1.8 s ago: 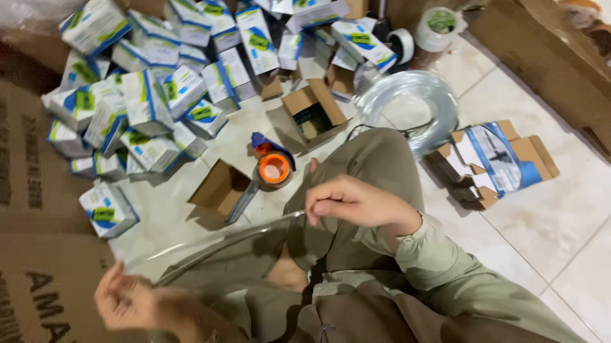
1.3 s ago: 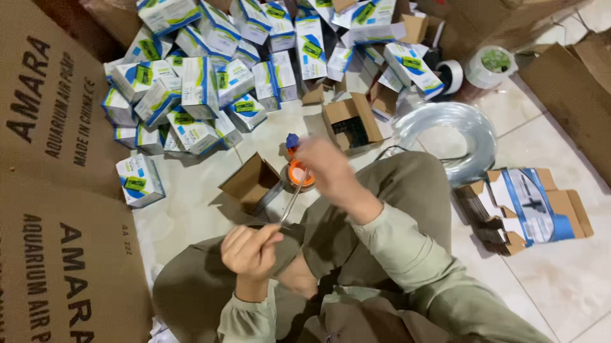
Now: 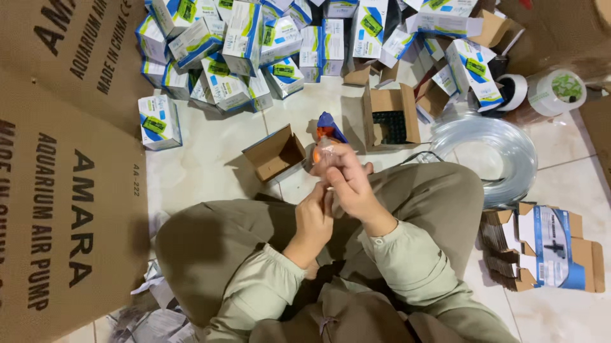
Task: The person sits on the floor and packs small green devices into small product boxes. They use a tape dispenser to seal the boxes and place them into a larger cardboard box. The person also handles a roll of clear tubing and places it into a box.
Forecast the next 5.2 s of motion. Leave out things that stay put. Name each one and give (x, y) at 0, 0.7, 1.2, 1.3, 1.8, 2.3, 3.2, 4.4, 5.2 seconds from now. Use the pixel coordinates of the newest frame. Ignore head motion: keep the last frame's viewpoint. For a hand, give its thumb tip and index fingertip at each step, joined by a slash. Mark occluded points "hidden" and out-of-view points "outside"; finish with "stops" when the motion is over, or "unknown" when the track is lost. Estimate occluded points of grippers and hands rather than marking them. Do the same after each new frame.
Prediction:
short piece of clear tubing: (327, 171) (283, 188) hidden hidden hidden hidden hidden (269, 163) (269, 163)
left hand: (328, 193)/(331, 193) (268, 175)/(267, 175) (261, 176)/(260, 153) (259, 175)/(257, 151) (258, 175)/(257, 151) (256, 172)/(255, 150) (259, 172)/(254, 152) (247, 155)/(231, 143) (249, 155)/(240, 145)
right hand: (327, 168)/(316, 149) (288, 190)/(297, 184) (273, 164)/(280, 164) (272, 164)/(276, 165) (274, 172)/(276, 174) (263, 164)/(268, 166) (276, 172)/(272, 163) (368, 138)/(366, 142) (303, 144)/(289, 134)

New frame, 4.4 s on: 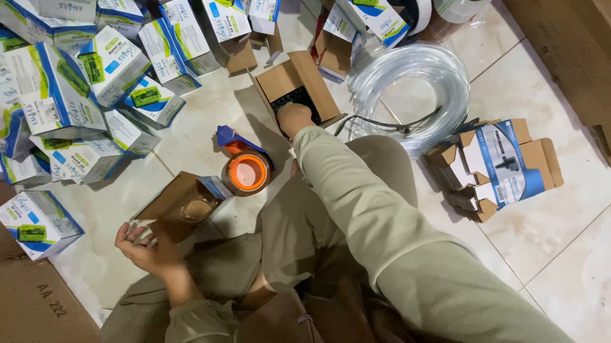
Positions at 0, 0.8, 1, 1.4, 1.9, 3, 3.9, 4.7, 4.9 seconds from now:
white, blue and green air pump carton: (40, 224) (40, 224) (40, 224) (40, 224) (15, 225) (209, 270) (177, 273) (205, 276) (204, 274)
left hand: (156, 226)/(128, 225) (158, 225)/(141, 220) (103, 231)/(88, 227) (68, 226)/(8, 244) (51, 229)/(7, 249) (230, 278)/(184, 251) (199, 273)/(144, 265) (220, 281)/(181, 252) (209, 306)/(160, 251)
right hand: (291, 120)/(291, 124) (206, 193)/(185, 188) (217, 189)/(198, 182) (232, 204)/(223, 199) (220, 229)/(210, 223) (231, 313)/(205, 258) (217, 271)/(178, 274) (216, 277)/(203, 275) (204, 264)/(210, 246)

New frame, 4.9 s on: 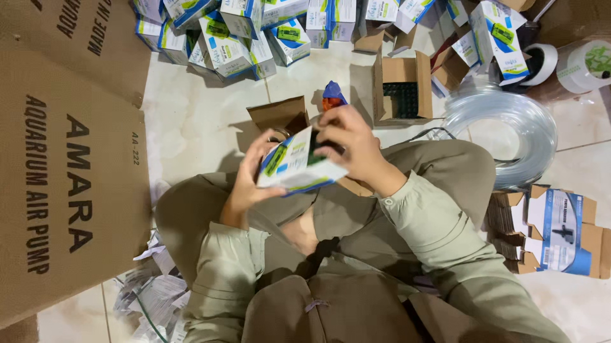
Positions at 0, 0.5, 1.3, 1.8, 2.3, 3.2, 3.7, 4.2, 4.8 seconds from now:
white, blue and green air pump carton: (298, 164) (270, 155) (242, 164) (225, 167) (231, 172) (249, 165) (243, 158) (218, 158) (150, 205)
green air pump: (307, 173) (299, 176) (288, 181) (287, 177) (295, 132) (281, 139) (279, 136) stops
left hand: (286, 193)/(270, 132) (222, 151)/(225, 140) (202, 144)/(207, 141) (186, 145)/(199, 136) (203, 149)/(217, 139) (214, 155)/(217, 151) (211, 153)/(211, 145) (178, 153)/(185, 143) (102, 209)/(109, 187)
right hand: (312, 150)/(318, 143) (302, 157)/(307, 151) (270, 196)/(281, 153) (303, 190)/(282, 157) (302, 160)/(289, 117) (288, 139)/(283, 127) (289, 135)/(279, 128) (241, 207)/(236, 182) (229, 233)/(214, 206)

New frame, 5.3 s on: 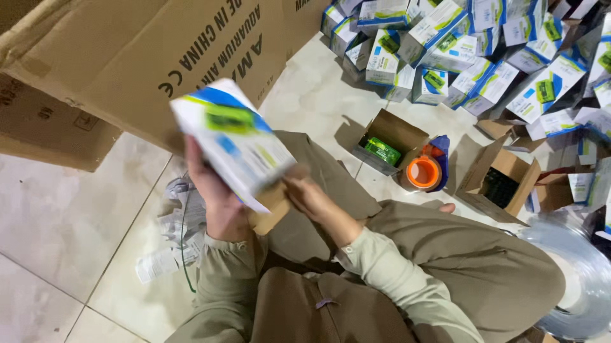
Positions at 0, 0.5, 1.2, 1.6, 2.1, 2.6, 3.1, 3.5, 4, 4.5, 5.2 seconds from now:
white, blue and green air pump carton: (234, 145) (336, 188) (333, 209) (350, 173) (378, 175) (423, 223) hidden hidden hidden hidden hidden
orange and blue tape dispenser: (427, 167) (427, 167) (427, 167) (427, 167) (427, 167) (427, 167) (427, 167) (427, 167) (427, 167) (427, 167) (441, 160)
left hand: (188, 134)/(221, 109) (337, 211)/(339, 152) (303, 197)/(317, 158) (352, 189)/(339, 155) (370, 195)/(340, 155) (399, 151)/(394, 119) (354, 125)/(349, 120) (359, 146)/(363, 138) (357, 149)/(364, 135) (361, 143)/(366, 129) (377, 144)/(406, 115)
right hand: (289, 173)/(272, 161) (338, 201)/(353, 158) (399, 222)/(405, 202) (370, 211)/(368, 190) (390, 215)/(392, 209) (444, 208)/(474, 185) (484, 137)/(491, 130) (388, 166)/(399, 160) (380, 164)/(380, 145) (385, 185)/(372, 152) (434, 165)/(452, 145)

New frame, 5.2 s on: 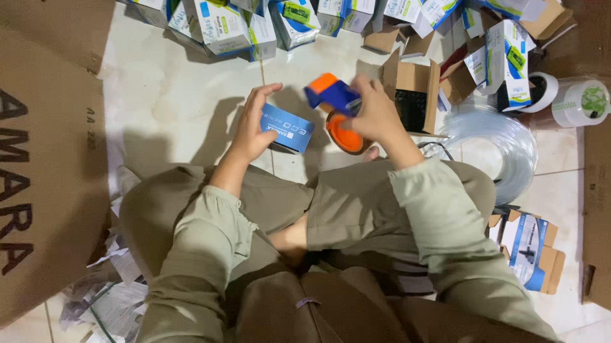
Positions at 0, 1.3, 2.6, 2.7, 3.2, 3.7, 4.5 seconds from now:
small blue box with brown interior: (285, 130) (256, 113) (261, 122) (269, 128) (264, 122) (263, 122) (296, 126)
orange and blue tape dispenser: (342, 112) (309, 131) (317, 138) (314, 137) (324, 140) (315, 139) (350, 141)
left hand: (268, 134)/(280, 87) (247, 139)/(259, 90) (246, 142)/(255, 98) (257, 147)/(270, 106) (244, 145)/(253, 98) (247, 145)/(247, 99) (287, 149)/(257, 126)
right hand: (339, 125)/(346, 93) (316, 164)/(296, 123) (323, 166)/(304, 130) (321, 164)/(301, 130) (329, 167)/(311, 133) (318, 159)/(302, 132) (268, 174)/(254, 136)

